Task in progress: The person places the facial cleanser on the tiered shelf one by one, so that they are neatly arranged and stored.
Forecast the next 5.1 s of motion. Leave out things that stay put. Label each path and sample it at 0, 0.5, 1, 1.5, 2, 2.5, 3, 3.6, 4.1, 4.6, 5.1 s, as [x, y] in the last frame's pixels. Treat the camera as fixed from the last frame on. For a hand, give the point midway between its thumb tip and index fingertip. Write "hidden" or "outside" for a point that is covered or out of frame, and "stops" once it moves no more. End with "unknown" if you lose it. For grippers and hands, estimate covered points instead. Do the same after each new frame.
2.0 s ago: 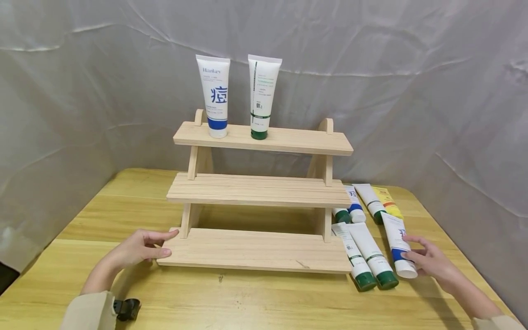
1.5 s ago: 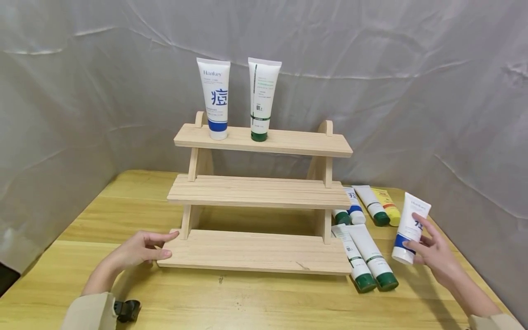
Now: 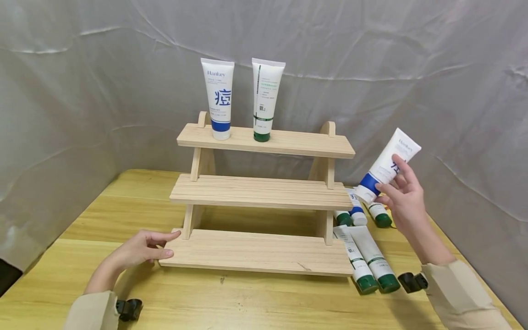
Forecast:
white tube with blue band: [386, 166] [370, 144] [354, 122] [340, 110] [321, 106] [311, 103] stops
right hand: [387, 167] [369, 145] [348, 127] [331, 119] [315, 116] [308, 115] [311, 122] [326, 134] [329, 152] [336, 176] [350, 195]

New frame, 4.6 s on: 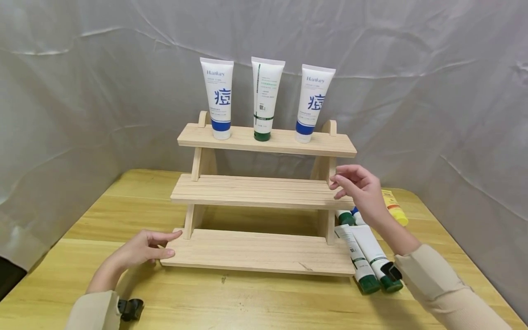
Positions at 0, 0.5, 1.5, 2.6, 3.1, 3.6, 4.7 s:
plain white tube with green cap: [374, 256] [374, 256] [374, 256] [374, 256] [374, 255] [375, 253] [386, 221]
right hand: [337, 175] [351, 194] [386, 229] [377, 248] [373, 249] [374, 247] [385, 216]

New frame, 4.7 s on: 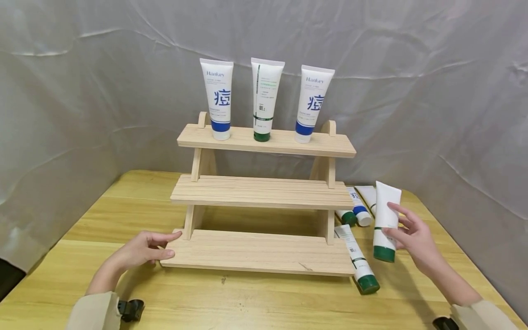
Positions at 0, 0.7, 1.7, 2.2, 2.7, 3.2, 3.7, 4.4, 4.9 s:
plain white tube with green cap: [386, 221] [367, 205] [321, 178] [296, 172] [270, 162] [250, 156] [230, 153] [220, 154] [219, 155]
right hand: [385, 216] [368, 201] [322, 178] [297, 172] [268, 163] [246, 159] [226, 157] [218, 165] [232, 173]

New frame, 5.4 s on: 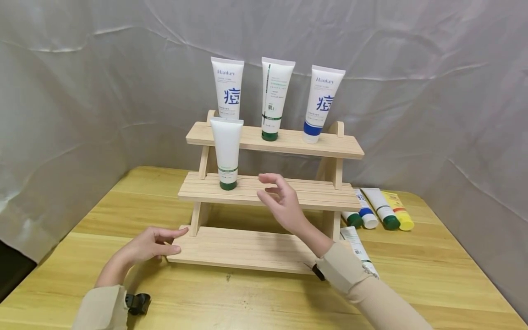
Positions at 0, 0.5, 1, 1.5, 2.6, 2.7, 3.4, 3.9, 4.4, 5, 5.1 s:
printed white tube with green cap: [361, 256] [361, 256] [361, 256] [361, 256] [361, 256] [361, 256] [361, 256] [370, 261] [374, 261] [385, 248] [385, 246]
right hand: [261, 185] [284, 198] [304, 209] [325, 218] [368, 240] [370, 243] [365, 247] [359, 250] [364, 251] [379, 235] [381, 233]

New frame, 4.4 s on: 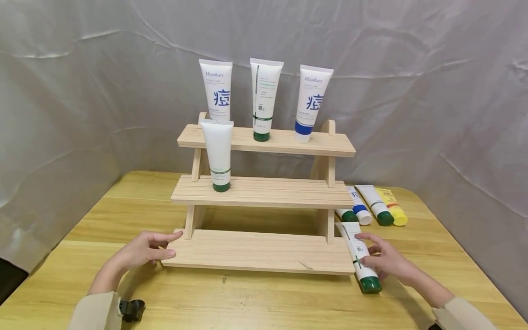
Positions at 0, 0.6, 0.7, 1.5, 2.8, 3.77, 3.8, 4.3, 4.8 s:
printed white tube with green cap: [360, 256] [371, 242] [371, 241] [379, 215] [319, 181] [271, 158] [270, 158] [262, 155] [258, 156]
right hand: [359, 248] [373, 231] [375, 229] [376, 212] [319, 179] [269, 160] [268, 160] [259, 158] [257, 161]

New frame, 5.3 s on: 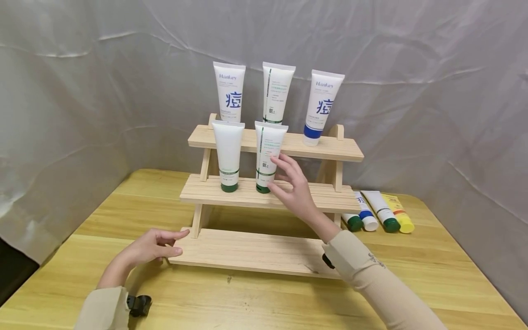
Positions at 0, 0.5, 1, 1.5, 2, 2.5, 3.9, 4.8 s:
right hand: [271, 172] [291, 186] [311, 202] [334, 214] [360, 225] [382, 225] [404, 213] [405, 214]

